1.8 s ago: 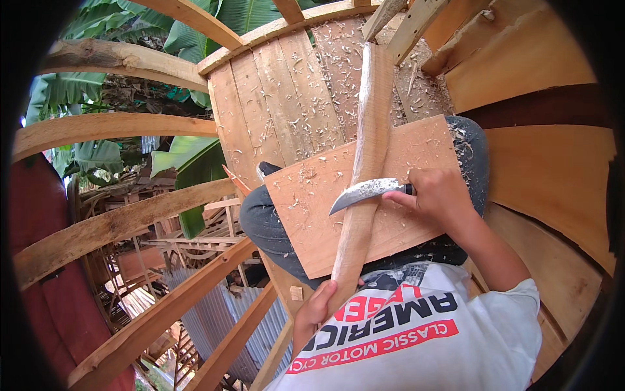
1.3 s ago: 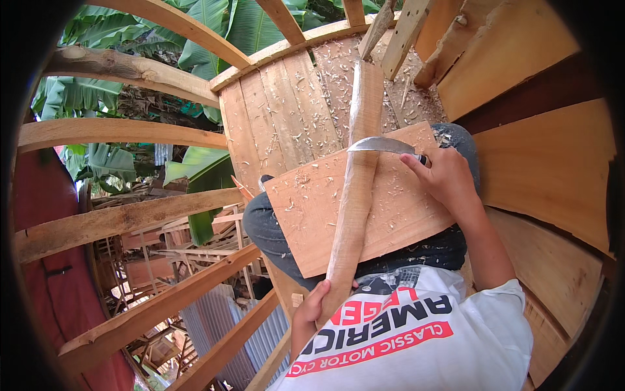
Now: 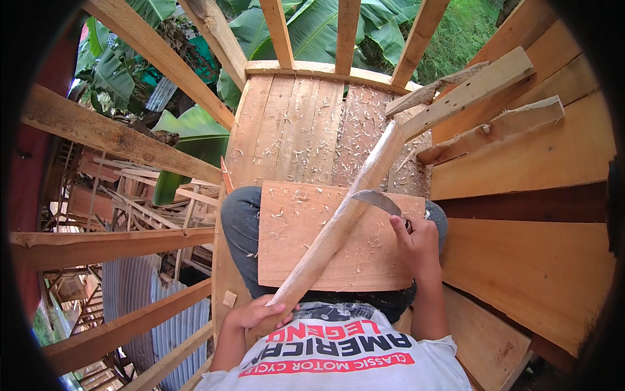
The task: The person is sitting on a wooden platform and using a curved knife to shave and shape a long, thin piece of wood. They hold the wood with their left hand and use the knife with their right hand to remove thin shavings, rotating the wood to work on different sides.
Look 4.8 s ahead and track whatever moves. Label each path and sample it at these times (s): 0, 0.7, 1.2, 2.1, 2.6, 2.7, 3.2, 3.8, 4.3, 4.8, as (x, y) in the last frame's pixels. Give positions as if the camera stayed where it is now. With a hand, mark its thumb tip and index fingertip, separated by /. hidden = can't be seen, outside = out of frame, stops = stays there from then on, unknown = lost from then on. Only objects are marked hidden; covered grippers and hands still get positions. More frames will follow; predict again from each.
curved knife with black handle: (389, 206) (366, 214) (386, 196) (371, 197) (402, 179) (386, 192) (399, 194) (439, 221) (458, 282) (445, 326)
long thin piece of wood: (347, 215) (353, 228) (353, 222) (344, 223) (358, 221) (358, 221) (357, 211) (359, 170) (369, 140) (410, 159)
left hand: (285, 305)/(297, 309) (291, 311)/(298, 308) (291, 310)/(297, 309) (283, 303)/(295, 307) (289, 304)/(300, 306) (290, 305)/(302, 308) (292, 312)/(298, 300) (311, 284)/(304, 269) (308, 297)/(309, 272) (322, 318)/(328, 292)
right hand: (391, 217)/(402, 232) (371, 223)/(397, 230) (386, 204)/(411, 209) (374, 207)/(397, 215) (405, 187)/(423, 204) (389, 199)/(408, 214) (394, 204)/(405, 223) (422, 232)/(422, 251) (422, 284)/(426, 299) (395, 330)/(396, 343)

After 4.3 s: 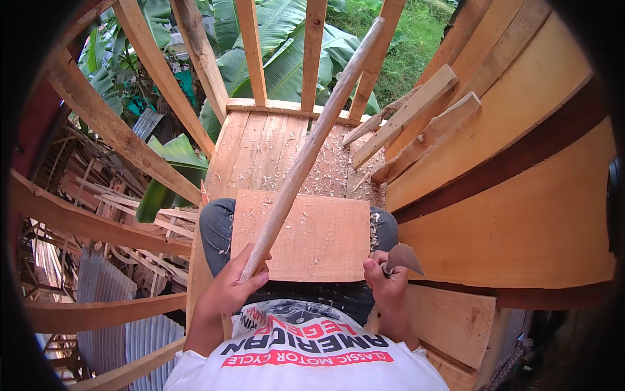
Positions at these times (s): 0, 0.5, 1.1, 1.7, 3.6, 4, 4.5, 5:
curved knife with black handle: (398, 257) (385, 281) (375, 256) (370, 208) (319, 222) (380, 191) (333, 210) (339, 223)
long thin piece of wood: (310, 152) (331, 153) (320, 162) (355, 194) (287, 182) (296, 206) (322, 183) (326, 185)
left hand: (268, 276)/(269, 258) (279, 293)/(283, 270) (278, 288)/(278, 270) (299, 292)/(279, 264) (268, 280)/(252, 252) (274, 293)/(258, 267) (300, 277)/(284, 245) (297, 279)/(288, 246)
right hand: (364, 260)/(373, 278) (340, 289)/(347, 308) (338, 269)/(348, 289) (326, 228)/(330, 237) (314, 229)/(342, 234) (379, 195)/(392, 217) (294, 233)/(297, 240) (309, 228)/(311, 239)

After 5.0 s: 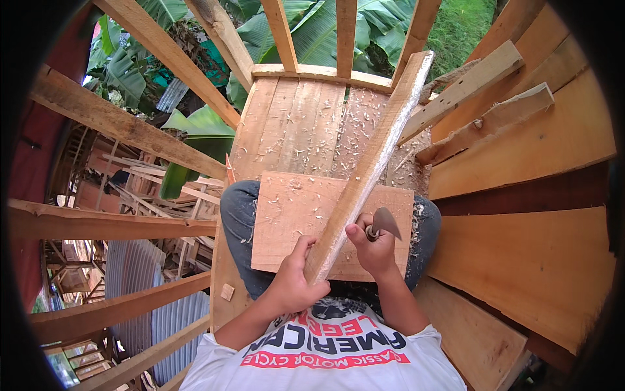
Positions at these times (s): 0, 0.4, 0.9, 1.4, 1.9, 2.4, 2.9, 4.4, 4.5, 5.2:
curved knife with black handle: (382, 220) (361, 213) (396, 182) (430, 170) (422, 176) (439, 148) (424, 166) (412, 203) (414, 204) (426, 196)
long thin piece of wood: (369, 171) (359, 160) (366, 169) (360, 173) (370, 178) (370, 177) (370, 171) (365, 154) (364, 156) (401, 153)
left hand: (327, 280)/(320, 240) (325, 280)/(312, 237) (327, 291)/(318, 243) (319, 298)/(316, 253) (317, 302)/(318, 260) (314, 303)/(314, 261) (314, 302)/(315, 261) (318, 292)/(375, 254) (318, 289)/(374, 254) (367, 266)/(373, 248)
right hand: (346, 225)/(346, 234) (354, 231)/(385, 228) (385, 194)/(417, 203) (422, 182)/(433, 200) (420, 189)/(435, 206) (426, 165)/(435, 190) (416, 183)/(429, 204) (392, 223)/(389, 234) (395, 225)/(389, 235) (414, 211)/(406, 225)

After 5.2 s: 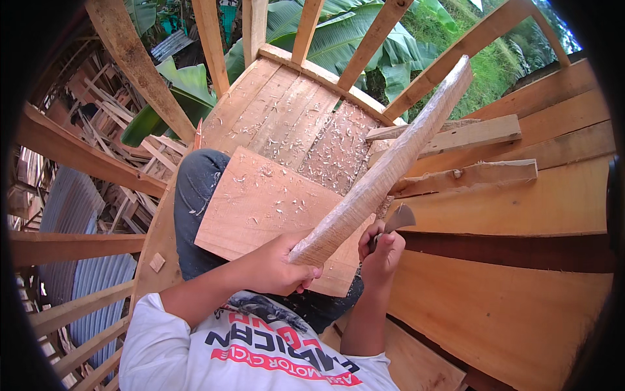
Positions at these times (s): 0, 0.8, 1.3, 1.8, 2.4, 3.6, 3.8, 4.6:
curved knife with black handle: (395, 221) (331, 226) (434, 172) (325, 220) (358, 207) (311, 212) (326, 198) (383, 198)
long thin piece of wood: (384, 174) (357, 166) (346, 170) (341, 169) (312, 166) (325, 166) (326, 171) (321, 165)
left hand: (320, 273)/(327, 257) (302, 268)/(310, 240) (276, 281)/(287, 261) (281, 278)/(290, 254) (258, 277)/(271, 249) (258, 275)/(268, 245) (261, 278)/(271, 251) (252, 271)/(265, 238)
right hand: (382, 231)/(365, 243) (318, 233)/(356, 233) (419, 180)/(415, 210) (315, 226)/(356, 228) (350, 211)/(372, 230) (301, 223)/(341, 224) (321, 205)/(365, 206) (378, 201)/(385, 232)

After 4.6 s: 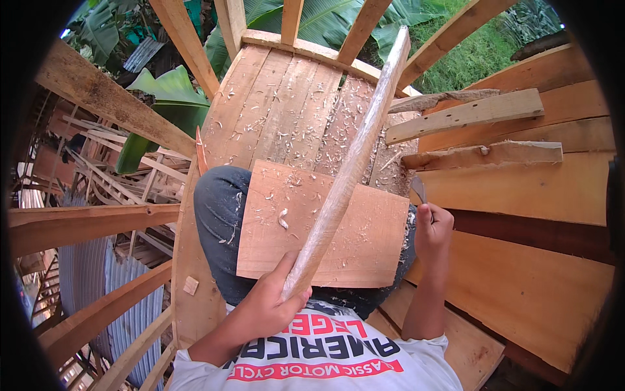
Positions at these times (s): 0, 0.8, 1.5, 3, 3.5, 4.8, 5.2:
curved knife with black handle: (421, 192) (417, 207) (355, 242) (378, 207) (386, 209) (396, 212) (392, 213)
long thin piece of wood: (353, 166) (410, 183) (372, 173) (364, 198) (383, 189) (390, 192) (389, 191)
left hand: (305, 293)/(309, 254) (344, 289)/(330, 245) (318, 294)/(310, 252) (313, 309)/(317, 270) (304, 305)/(311, 277) stops
right hand: (420, 199)/(424, 223) (372, 227)/(361, 213) (353, 251)/(376, 251) (382, 217)/(404, 226) (391, 252)/(380, 250) (399, 260)/(390, 262) (392, 265)/(386, 271)

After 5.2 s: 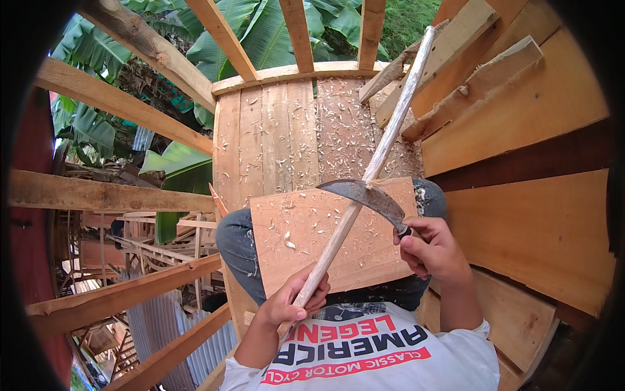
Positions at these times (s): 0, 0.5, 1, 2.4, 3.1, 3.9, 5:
curved knife with black handle: (376, 199) (440, 154) (365, 204) (373, 187) (370, 184) (348, 211) (356, 197)
long thin piece of wood: (368, 179) (375, 174) (358, 180) (357, 191) (352, 190) (347, 188) (342, 191)
left hand: (307, 311)/(325, 285) (309, 305)/(331, 282) (302, 304)/(323, 282) (300, 306)/(323, 286) (298, 301)/(321, 283) stops
right hand: (391, 252)/(391, 259) (424, 204)/(424, 209) (381, 255)/(379, 262) (390, 234)/(385, 242) (396, 219)/(393, 218) (372, 247)/(364, 254) (378, 236)/(370, 240)

